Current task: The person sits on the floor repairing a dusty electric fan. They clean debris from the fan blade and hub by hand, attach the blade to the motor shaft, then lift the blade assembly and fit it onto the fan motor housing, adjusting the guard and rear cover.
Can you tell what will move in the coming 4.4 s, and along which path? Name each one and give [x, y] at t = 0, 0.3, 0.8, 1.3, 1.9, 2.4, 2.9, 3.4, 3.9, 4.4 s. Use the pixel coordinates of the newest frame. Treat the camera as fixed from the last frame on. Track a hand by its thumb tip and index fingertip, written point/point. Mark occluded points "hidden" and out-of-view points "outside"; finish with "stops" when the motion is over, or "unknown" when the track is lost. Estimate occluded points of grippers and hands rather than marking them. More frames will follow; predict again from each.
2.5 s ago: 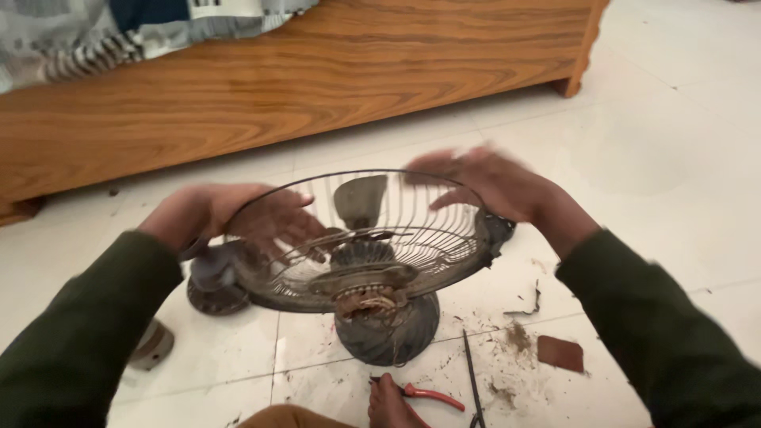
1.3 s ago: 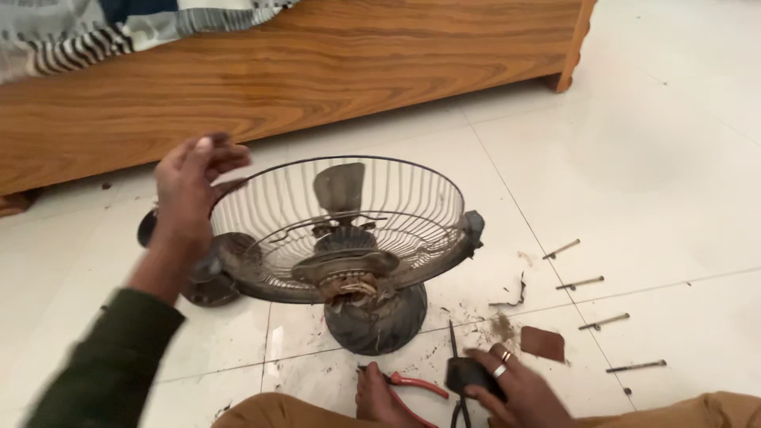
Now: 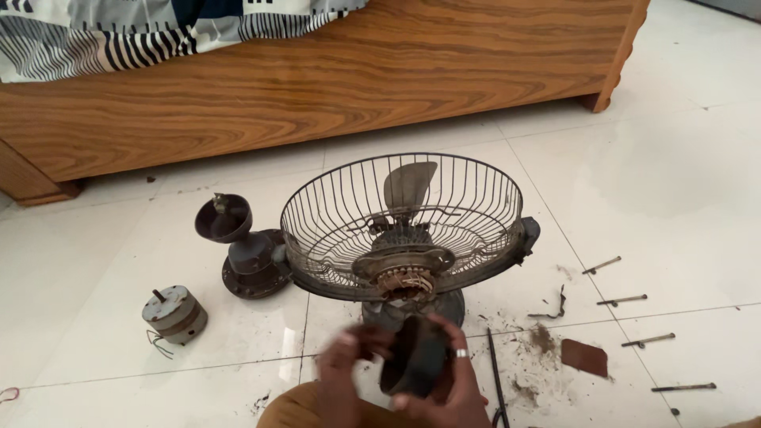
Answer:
dusty electric fan with wire guard: [404, 247] [404, 247] [404, 247] [404, 247] [404, 247] [404, 246] [413, 263] [415, 263] [421, 262] [421, 260]
black round motor cover: [416, 357] [406, 345] [388, 346] [423, 324] [418, 302] [420, 295] [451, 296] [459, 296] [467, 286] [463, 282]
left hand: [346, 331]/[373, 324] [345, 315]/[367, 302] [437, 317]/[460, 322] [426, 337]/[435, 329] [248, 274]/[256, 264] [270, 270]/[291, 252] [297, 300]/[324, 305] [334, 270]/[359, 259] [381, 282]/[396, 264] [388, 287]/[399, 248]
right hand: [400, 393]/[431, 312] [422, 340]/[413, 318] [388, 351]/[412, 306] [399, 330]/[439, 303] [401, 293]/[452, 286] [398, 309]/[451, 289] [433, 310]/[487, 273] [442, 311]/[488, 278] [445, 312]/[497, 243] [441, 310]/[472, 251]

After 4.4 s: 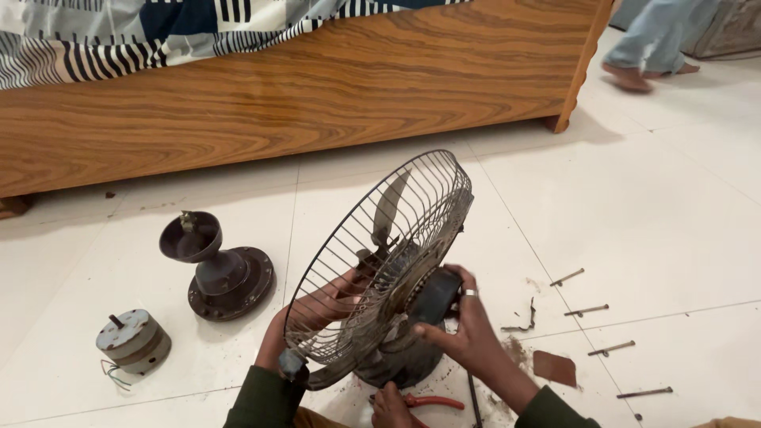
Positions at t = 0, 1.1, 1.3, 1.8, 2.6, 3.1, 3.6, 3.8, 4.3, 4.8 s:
left hand: [362, 304]/[373, 264] [365, 311]/[376, 272] [368, 310]/[377, 274] [370, 308]/[380, 273] [374, 308]/[382, 271] [374, 311]/[384, 272] [374, 309]/[382, 273] [375, 308]/[386, 275] [370, 313]/[383, 276] [366, 314]/[378, 271]
right hand: [415, 326]/[444, 266] [457, 265]/[413, 308] [460, 267]/[439, 328] [422, 328]/[458, 277] [466, 282]/[448, 285] [472, 269]/[434, 337] [424, 338]/[462, 266] [427, 326]/[460, 269] [475, 284]/[465, 273] [417, 313]/[458, 269]

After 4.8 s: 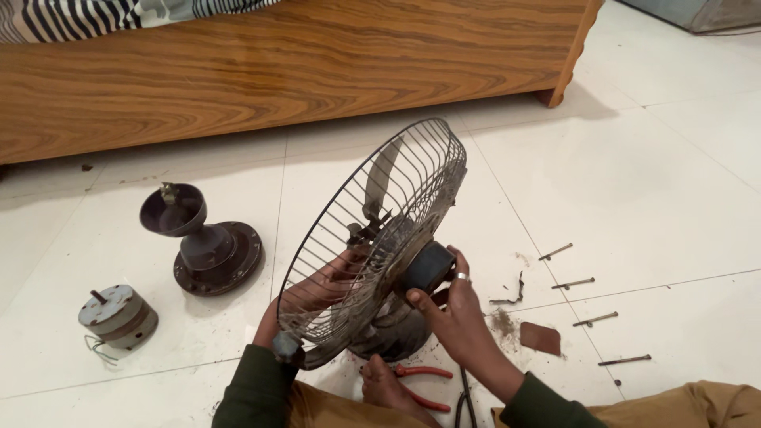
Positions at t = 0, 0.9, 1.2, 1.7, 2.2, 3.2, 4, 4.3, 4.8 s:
black round motor cover: [428, 270] [430, 271] [430, 271] [429, 275] [432, 273] [437, 272] [435, 278] [460, 296] [446, 294]
left hand: [355, 288]/[367, 246] [363, 283]/[374, 250] [362, 285]/[372, 250] [362, 284]/[371, 251] [366, 283]/[373, 248] [364, 269]/[380, 250] [346, 281]/[364, 253] [345, 278]/[365, 255] [339, 280]/[358, 257]
right hand: [406, 286]/[448, 244] [405, 310]/[454, 239] [405, 304]/[451, 241] [406, 316]/[454, 233] [409, 309]/[455, 241] [414, 312]/[463, 234] [415, 320]/[456, 247] [433, 328]/[483, 263] [417, 331]/[469, 257]

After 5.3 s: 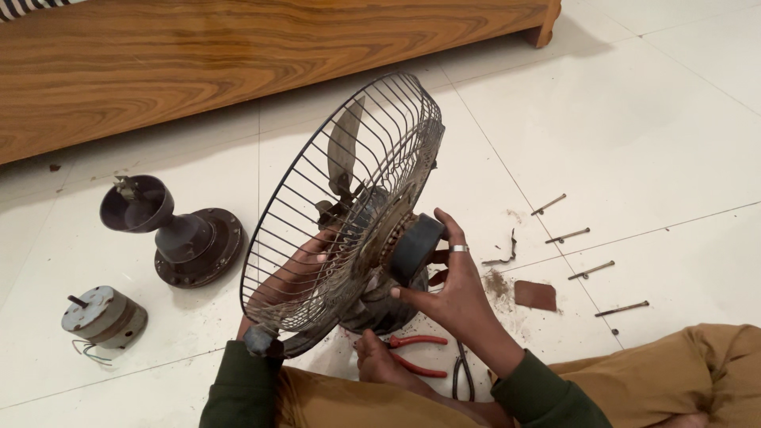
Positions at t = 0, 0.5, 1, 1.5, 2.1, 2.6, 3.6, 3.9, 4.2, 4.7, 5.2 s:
dusty electric fan with wire guard: [359, 222] [359, 221] [360, 221] [358, 221] [349, 221] [336, 217] stops
black round motor cover: [417, 248] [413, 245] [412, 243] [412, 243] [402, 243] [388, 235] [383, 231] [383, 234] [384, 235] [383, 235] [389, 231]
left hand: [325, 255]/[346, 230] [326, 257]/[351, 231] [327, 254]/[351, 231] [320, 253]/[342, 229] [226, 271]/[284, 255] [236, 303]/[256, 307] [359, 276]/[391, 257] [353, 270]/[379, 262] [365, 265]/[385, 236] [362, 267]/[397, 235] [369, 267]/[399, 233]
right hand: [394, 295]/[439, 208] [389, 289]/[436, 207] [390, 285]/[432, 210] [385, 283]/[433, 210] [380, 286]/[423, 205] [374, 282]/[408, 200] [365, 273]/[401, 197] [368, 276]/[397, 203] [386, 273]/[412, 202] [621, 316]/[616, 290] [611, 296]/[605, 291]

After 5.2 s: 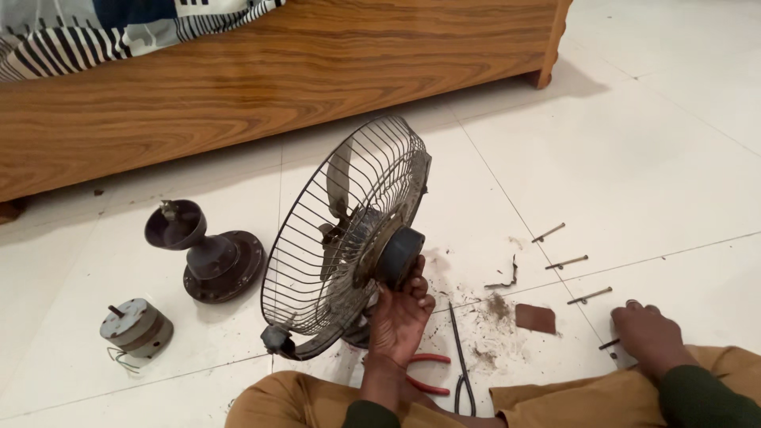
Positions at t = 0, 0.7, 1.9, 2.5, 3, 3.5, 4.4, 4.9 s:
black round motor cover: [401, 256] [405, 256] [405, 254] [414, 255] [407, 256] [405, 256] [413, 251] [415, 248]
long dark metal bolt: [614, 342] [463, 296] [419, 283] [429, 269] [417, 277] [415, 277] [423, 267] [423, 267]
left hand: [381, 288]/[410, 258] [391, 286]/[408, 257] [388, 282]/[420, 259] [396, 282]/[411, 260] [383, 281]/[411, 259] [380, 278]/[411, 267] [389, 278]/[417, 266] [396, 282]/[413, 281]
right hand: [621, 326]/[615, 321] [483, 314]/[478, 314] [429, 274]/[422, 273] [423, 263]/[426, 261] [424, 281]/[429, 266] [424, 274]/[421, 267] [419, 281]/[426, 221] [420, 281]/[425, 174]

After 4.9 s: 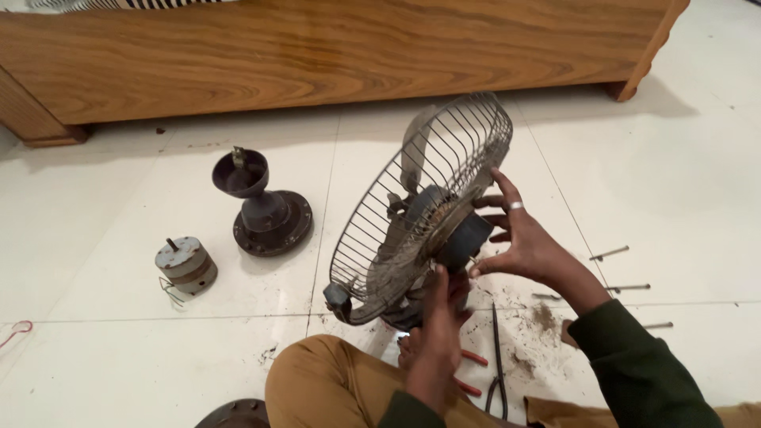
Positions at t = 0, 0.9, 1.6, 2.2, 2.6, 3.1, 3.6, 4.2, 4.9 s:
dusty electric fan with wire guard: [423, 218] [425, 218] [419, 214] [417, 212] [419, 211] [410, 212] [405, 211] [398, 232] [408, 229]
black round motor cover: [465, 241] [458, 246] [449, 245] [452, 242] [455, 242] [445, 244] [445, 244] [445, 244] [396, 264]
small dark nut: [667, 393] [667, 393] [667, 393] [667, 393] [667, 393] [667, 393] [667, 393] [648, 384] [630, 375]
left hand: [437, 272]/[454, 274] [330, 228]/[328, 258] [321, 230]/[317, 232] [299, 245]/[316, 253] [306, 246]/[321, 251] [290, 261]/[293, 245] [283, 234]/[301, 245] [275, 187]/[303, 179] [408, 268]/[356, 250]
right hand: [469, 275]/[494, 167] [455, 271]/[517, 158] [444, 276]/[508, 192] [436, 269]/[473, 223] [420, 262]/[478, 212] [510, 309]/[551, 265] [647, 354]/[675, 342] [643, 385]/[640, 388] [614, 381]/[619, 379]

